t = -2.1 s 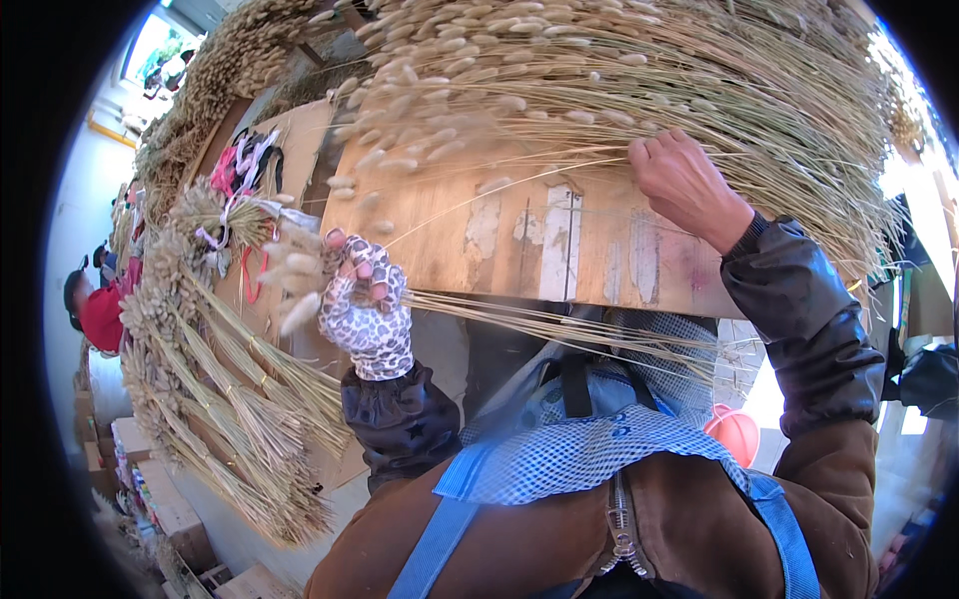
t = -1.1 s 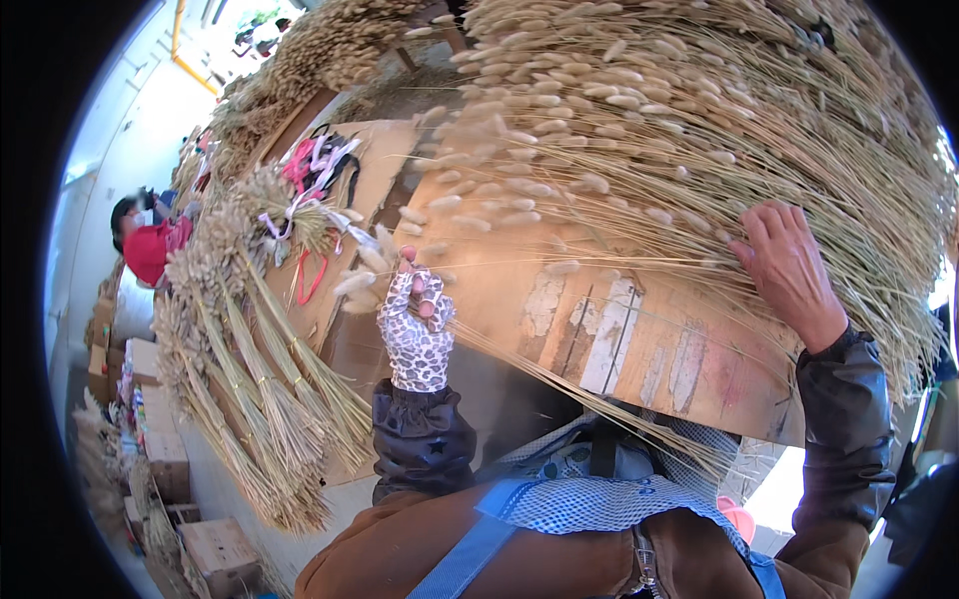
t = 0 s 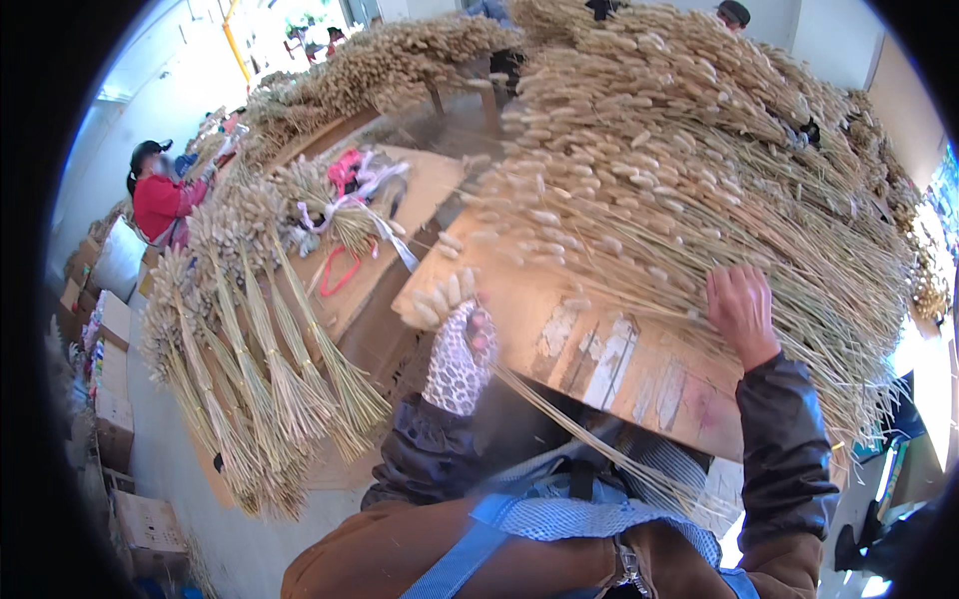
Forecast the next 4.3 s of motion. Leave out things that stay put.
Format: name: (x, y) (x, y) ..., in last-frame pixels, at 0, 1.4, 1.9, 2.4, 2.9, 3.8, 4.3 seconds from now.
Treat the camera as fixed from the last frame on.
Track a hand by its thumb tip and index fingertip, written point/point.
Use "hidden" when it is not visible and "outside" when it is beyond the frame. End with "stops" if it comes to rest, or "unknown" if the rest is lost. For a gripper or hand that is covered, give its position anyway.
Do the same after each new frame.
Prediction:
small bunch of bunny tail grass: (506, 377) (545, 415) (539, 418) (530, 415) (537, 423) (538, 437) (533, 450)
bent dry grass stalks: hidden (863, 302) (895, 499) (885, 559) hidden hidden hidden
left hand: (469, 305)/(482, 297) (533, 332)/(551, 325) (525, 333)/(546, 327) (520, 326)/(546, 319) (526, 319)/(559, 306) (539, 347)/(563, 333) (522, 357)/(539, 345)

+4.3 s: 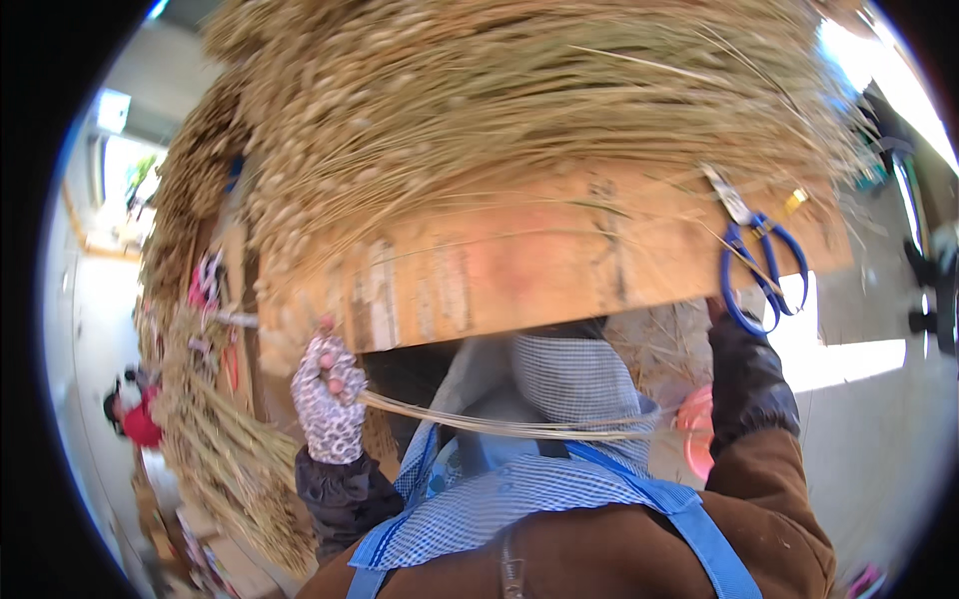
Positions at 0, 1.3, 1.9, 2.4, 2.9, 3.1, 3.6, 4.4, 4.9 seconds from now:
small bunch of bunny tail grass: (387, 404) (384, 407) (346, 376) (349, 381) (341, 359) (331, 364) (307, 376) (294, 392) (285, 401)
left hand: (311, 341)/(326, 317) (320, 350)/(338, 329) (281, 342)/(284, 320) (292, 347)/(296, 329) (288, 332)/(293, 314) (278, 335)/(280, 316) (257, 347)/(263, 333) (229, 376)/(232, 352) (222, 399)/(218, 382)
right hand: (712, 272)/(713, 271) (699, 352)/(699, 351) (885, 358)/(894, 364) (409, 193)/(405, 187) (438, 190)/(427, 182) (449, 215)/(435, 209) (455, 224)/(445, 219) (500, 191)/(474, 172) (591, 112)/(580, 103)

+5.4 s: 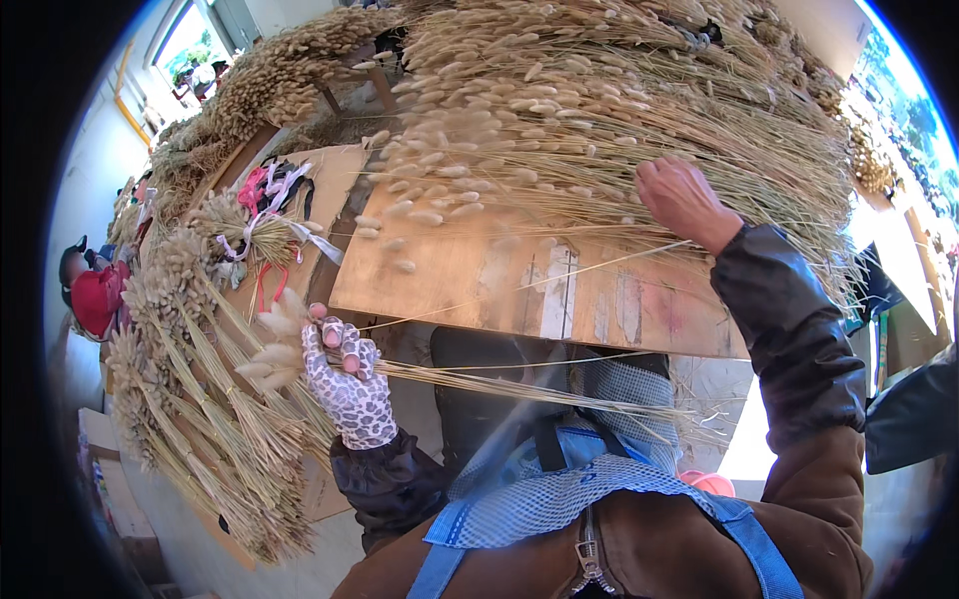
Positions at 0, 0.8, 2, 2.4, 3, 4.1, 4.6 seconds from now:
small bunch of bunny tail grass: (397, 370) (401, 364) (429, 362) (424, 356) (414, 368) (420, 361) (422, 366)
left hand: (303, 327)/(317, 307) (322, 318)/(338, 296) (325, 307)/(338, 287) (327, 300)/(342, 282) (328, 305)/(346, 286) (336, 302)/(355, 282) (344, 309)/(360, 292)
right hand: (648, 183)/(651, 177) (679, 149)/(680, 140) unknown

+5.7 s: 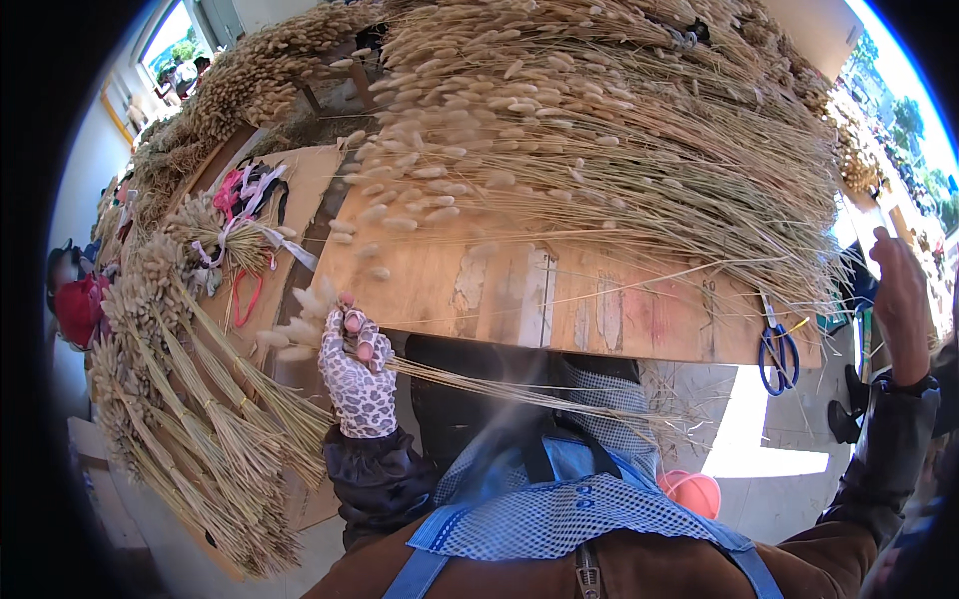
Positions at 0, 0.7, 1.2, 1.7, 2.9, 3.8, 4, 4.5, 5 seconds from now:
single bunny tail grass stalk: hidden hidden hidden hidden hidden (544, 303) (548, 304) (567, 295) (550, 253)
left hand: (331, 315)/(346, 296) (350, 306)/(361, 284) (340, 312)/(356, 289) (336, 313)/(351, 298) (339, 325)/(353, 305) (333, 322)/(367, 291) (329, 322)/(366, 289) (326, 327)/(358, 301) (339, 319)/(363, 300)
right hand: (868, 268)/(859, 236) (684, 333)/(672, 319) (644, 373)/(640, 370) (628, 401)/(628, 392) (696, 411)/(700, 404) (594, 307)/(593, 295) (603, 307)/(595, 295) (631, 292)/(616, 275) (611, 271)/(606, 260)

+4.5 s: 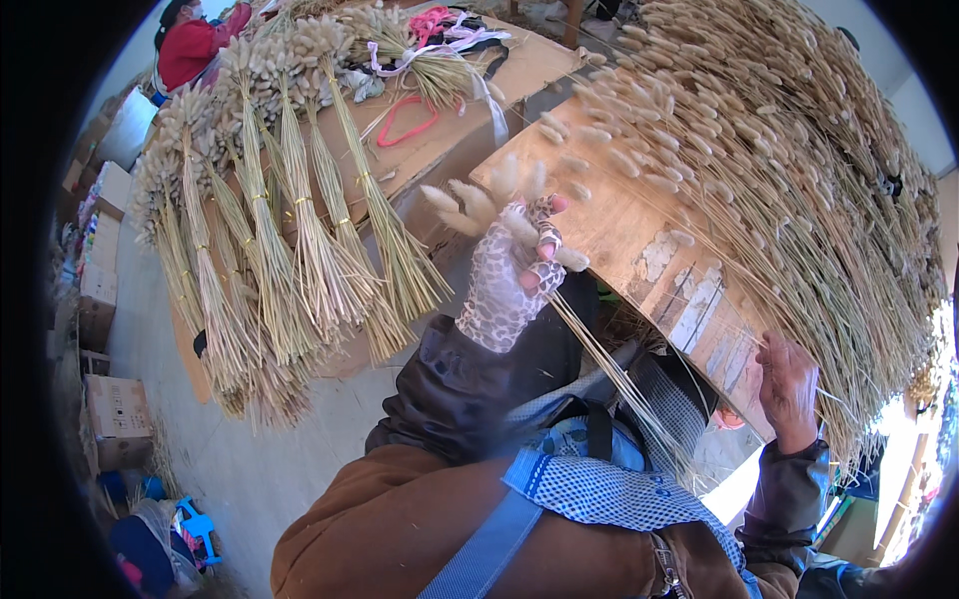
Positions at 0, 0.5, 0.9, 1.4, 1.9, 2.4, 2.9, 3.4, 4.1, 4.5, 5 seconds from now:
small bunch of bunny tail grass: (559, 304) (571, 303) (597, 314) (595, 319) (590, 317) (587, 318) (580, 310) (585, 317) (599, 324) (599, 286) (615, 276)
single bunny tail grass stalk: (719, 322) (735, 281) (639, 311) (681, 274) (618, 291) (599, 300) (617, 313) hidden hidden hidden hidden
left hand: (508, 204)/(560, 203) (528, 207)/(566, 206) (555, 212)/(596, 211) (571, 222)/(598, 208) (597, 250)/(613, 221) (591, 246)/(618, 251) (589, 233)/(606, 225) (585, 244)/(611, 233) (542, 231)/(606, 213) (597, 282)/(616, 261) (609, 271)/(625, 261)
right hand: (766, 354)/(768, 335) (771, 330)/(770, 319) (677, 337)/(682, 327) (697, 346)/(695, 354) (652, 342)/(651, 350) (647, 345)/(647, 343) (699, 370)/(697, 365) (669, 382)/(676, 389) (687, 377)/(699, 354) (599, 349)/(619, 310) (579, 332)/(595, 299)

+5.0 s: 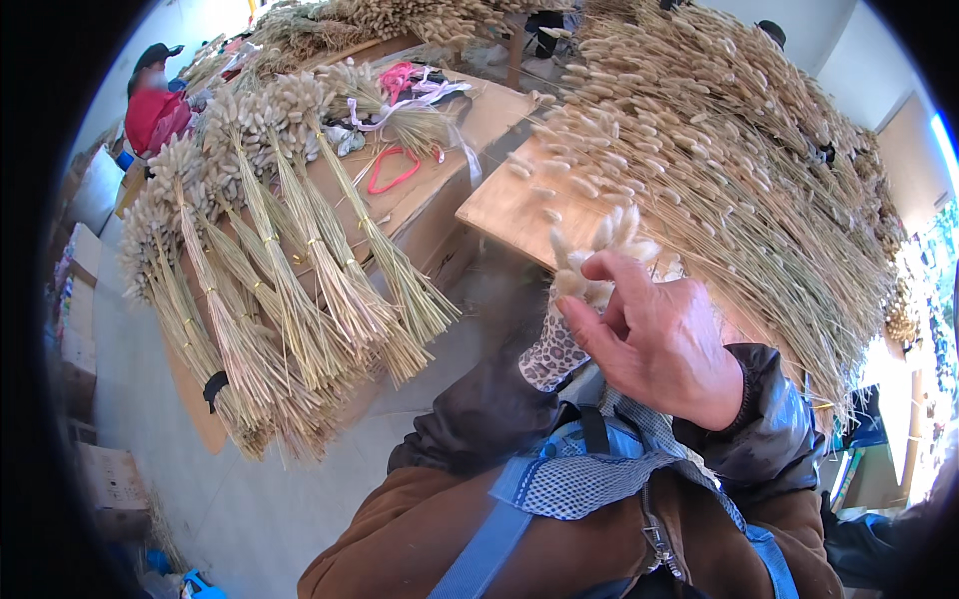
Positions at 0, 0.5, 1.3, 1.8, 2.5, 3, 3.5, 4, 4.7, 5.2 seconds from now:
small bunch of bunny tail grass: (599, 270) (585, 268) (575, 271) (575, 290) (557, 284) (568, 297) (567, 288) (561, 297) (554, 302) (559, 294)
left hand: (589, 275)/(601, 264) (591, 265)/(605, 252) (583, 252)/(601, 238) (591, 269)/(610, 259) (591, 267)/(608, 250) (574, 287)/(549, 279) (592, 256)/(596, 241) (586, 268)/(610, 272) (581, 265)/(608, 258) (579, 264)/(606, 270)
right hand: (587, 303)/(595, 274) (586, 272)/(598, 273) (585, 293)/(590, 276) (575, 309)/(577, 284) (558, 295)/(561, 259) (576, 300)/(557, 270) (564, 319)/(548, 278) (632, 313)/(640, 297) (628, 328)/(615, 298) (595, 332)/(600, 324)

